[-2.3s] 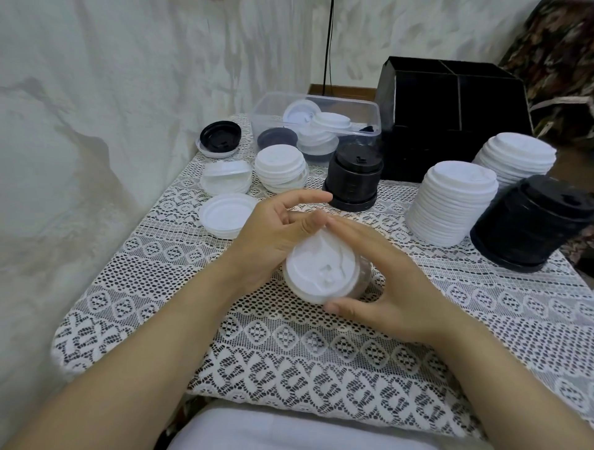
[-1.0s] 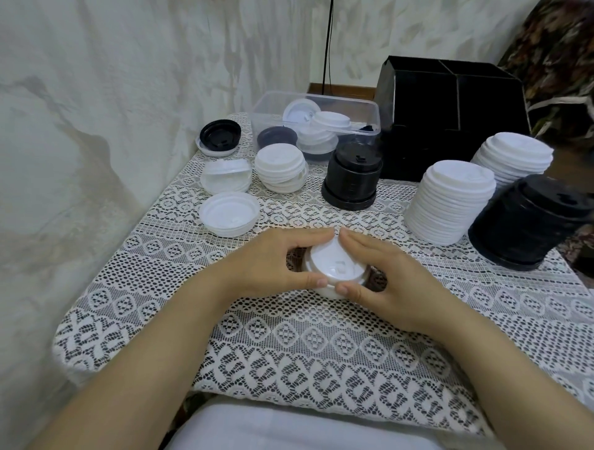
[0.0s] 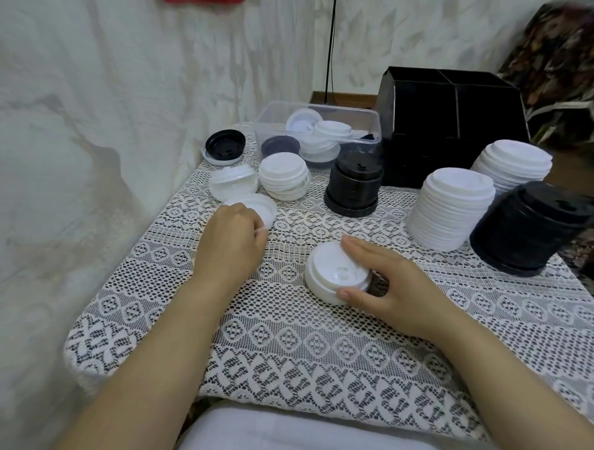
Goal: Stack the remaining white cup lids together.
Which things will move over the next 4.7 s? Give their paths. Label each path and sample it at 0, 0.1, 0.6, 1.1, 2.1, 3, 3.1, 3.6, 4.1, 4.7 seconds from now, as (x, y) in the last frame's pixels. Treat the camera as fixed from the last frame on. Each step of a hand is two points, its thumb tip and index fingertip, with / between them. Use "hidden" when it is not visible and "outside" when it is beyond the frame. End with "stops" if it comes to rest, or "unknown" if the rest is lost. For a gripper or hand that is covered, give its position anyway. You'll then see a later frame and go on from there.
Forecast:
white cup lid: (252, 210) (256, 210) (286, 194) (339, 225) (339, 262) (338, 263) (338, 263) (336, 264) (336, 264) hidden
white cup lid: hidden hidden hidden (249, 218) (249, 218) (257, 215) (256, 214) (321, 212) (359, 226) (340, 257)
left hand: (261, 221)/(255, 228) (271, 222)/(260, 226) (271, 195)/(275, 192) (319, 249)/(328, 227) (319, 284)/(330, 233) (279, 223)/(267, 223) (272, 218)/(263, 229) (309, 238)/(306, 196) (327, 251)/(314, 189) (322, 279)/(330, 229)
right hand: (336, 298)/(338, 234) (336, 298)/(338, 233) (334, 299)/(336, 233) (332, 263)/(356, 193) (337, 298)/(334, 234) (339, 300)/(334, 236) (340, 301)/(333, 236) (342, 267)/(364, 189) (355, 260)/(373, 192) (339, 294)/(335, 233)

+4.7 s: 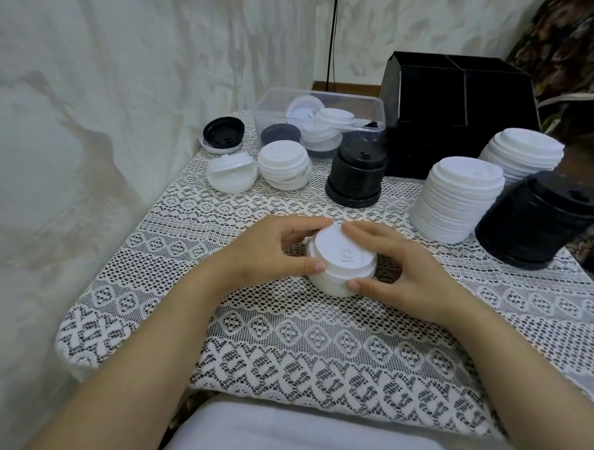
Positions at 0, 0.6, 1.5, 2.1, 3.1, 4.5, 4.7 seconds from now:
white cup lid: (231, 166) (231, 166) (234, 163) (313, 193) (344, 248) stops
left hand: (324, 271)/(332, 219) (322, 275)/(332, 226) (233, 178)/(225, 154) (320, 220)/(305, 197) (332, 273)/(337, 243) (238, 191)/(235, 193) (228, 172)/(236, 178)
right hand: (341, 286)/(337, 224) (342, 289)/(336, 226) (344, 291)/(337, 226) (350, 276)/(358, 198) (349, 284)/(348, 233) (358, 286)/(345, 242) (357, 285)/(346, 241)

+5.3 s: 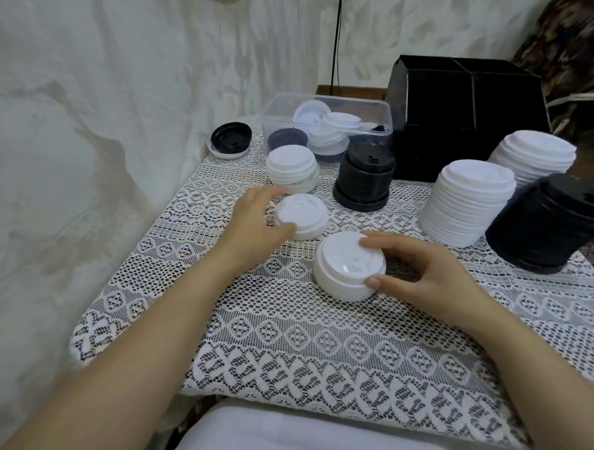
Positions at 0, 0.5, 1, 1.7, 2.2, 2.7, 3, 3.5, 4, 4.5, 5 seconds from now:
white cup lid: (302, 213) (307, 196) (316, 193) (322, 197) (337, 200) (340, 225) (369, 220) (351, 254) stops
white cup lid: (302, 221) (308, 203) (318, 201) (329, 212) (330, 207) (330, 201) (330, 201) (337, 214) (338, 215) (322, 216) (311, 215)
left hand: (293, 221)/(283, 184) (317, 216)/(300, 177) (323, 217)/(308, 177) (325, 231)/(315, 170) (329, 228)/(321, 183) (327, 259)/(325, 171) (309, 225)/(311, 177) (313, 230)/(328, 201) (334, 230)/(345, 204) (322, 231)/(327, 210) (321, 234)/(314, 199)
right hand: (369, 287)/(356, 244) (376, 237)/(368, 200) (338, 196)/(332, 203) (352, 194)/(323, 177) (345, 231)/(365, 185) (348, 269)/(336, 202) (370, 258)/(362, 192) (349, 297)/(333, 240) stops

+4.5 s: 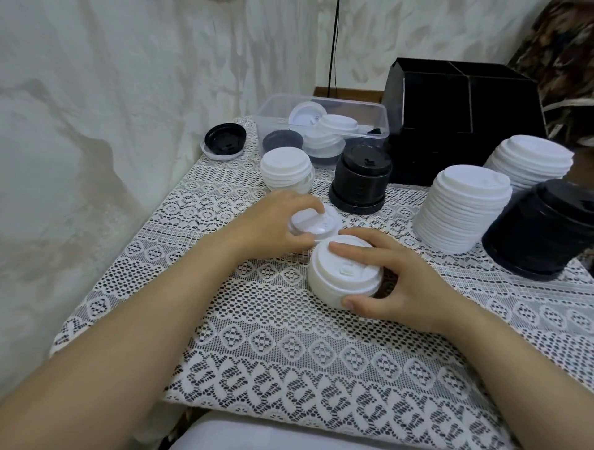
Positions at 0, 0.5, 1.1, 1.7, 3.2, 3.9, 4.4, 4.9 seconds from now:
stack of white cup lids: (345, 274) (344, 274) (346, 280) (346, 278) (344, 272) (365, 250) (362, 255) (358, 262)
white cup lid: (316, 222) (304, 220) (341, 243) (348, 258) (345, 257) (366, 238) (364, 244) hidden
short stack of white cup lids: (286, 168) (286, 168) (286, 168) (286, 168) (295, 198) (304, 225) (298, 212) (318, 219)
white cup lid: (285, 161) (285, 161) (285, 161) (285, 161) (294, 191) (305, 217) (298, 203) (320, 207)
left hand: (316, 236)/(322, 214) (315, 238)/(309, 203) (333, 269)/(350, 224) (339, 274)/(349, 225) (313, 224)/(288, 180) (320, 259)/(306, 193) (306, 239)/(303, 183) (335, 244)/(323, 169)
right hand: (342, 307)/(324, 248) (345, 308)/(327, 246) (384, 286)/(375, 191) (355, 292)/(343, 232) (337, 316)/(323, 252) (353, 288)/(348, 230) (348, 298)/(345, 238) (324, 245)/(324, 182)

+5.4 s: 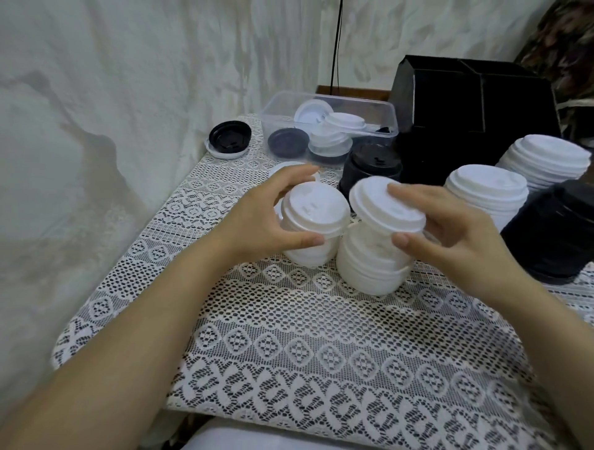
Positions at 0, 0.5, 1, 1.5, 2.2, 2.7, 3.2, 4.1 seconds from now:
short stack of white cup lids: (315, 212) (306, 215) (305, 208) (310, 198) (396, 217) (386, 238) (380, 244) (381, 242)
white cup lid: (387, 204) (380, 243) (379, 245) (381, 244) hidden hidden hidden hidden
white cup lid: (308, 251) (308, 251) (308, 251) (308, 251) (309, 230) (308, 233) (306, 233) (333, 203)
left hand: (329, 243)/(319, 170) (317, 246)/(309, 180) (325, 236)/(311, 175) (320, 236)/(315, 167) (321, 268)/(330, 174) (315, 263)/(319, 196) (301, 263)/(316, 193) (340, 242)/(328, 175)
right hand: (400, 238)/(385, 188) (378, 282)/(372, 231) (389, 291)/(369, 238) (396, 264)/(380, 204) (408, 253)/(403, 184) (394, 267)/(378, 212) (384, 281)/(368, 228) (380, 251)/(382, 183)

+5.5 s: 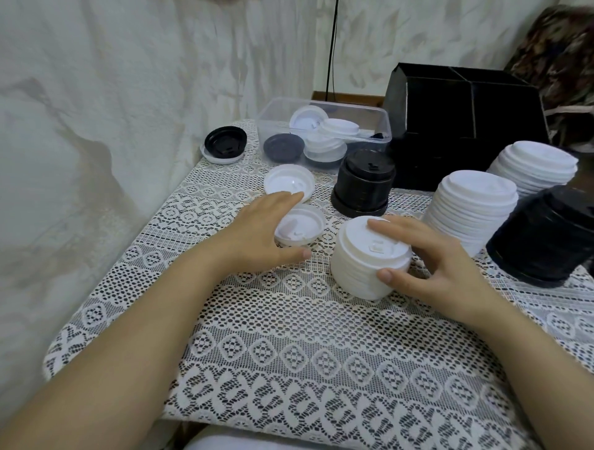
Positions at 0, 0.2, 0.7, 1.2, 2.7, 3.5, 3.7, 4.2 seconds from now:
white cup lid: (300, 225) (300, 226) (292, 206) (298, 210) (340, 215) (376, 240) stops
white cup lid: (289, 182) (289, 182) (289, 182) (289, 182) (289, 182) (289, 182) (289, 184) (288, 205)
left hand: (312, 251)/(305, 187) (312, 250)/(310, 195) (297, 208)/(297, 212) (280, 189)/(277, 208) (345, 248)/(339, 173) (281, 214)/(280, 182) (280, 206)/(283, 188) (262, 176)/(280, 172)
right hand: (380, 275)/(364, 222) (383, 280)/(365, 224) (379, 284)/(363, 232) (379, 285)/(365, 231) (370, 258)/(375, 180) (376, 285)/(362, 230) (370, 283)/(359, 228) (370, 285)/(360, 230)

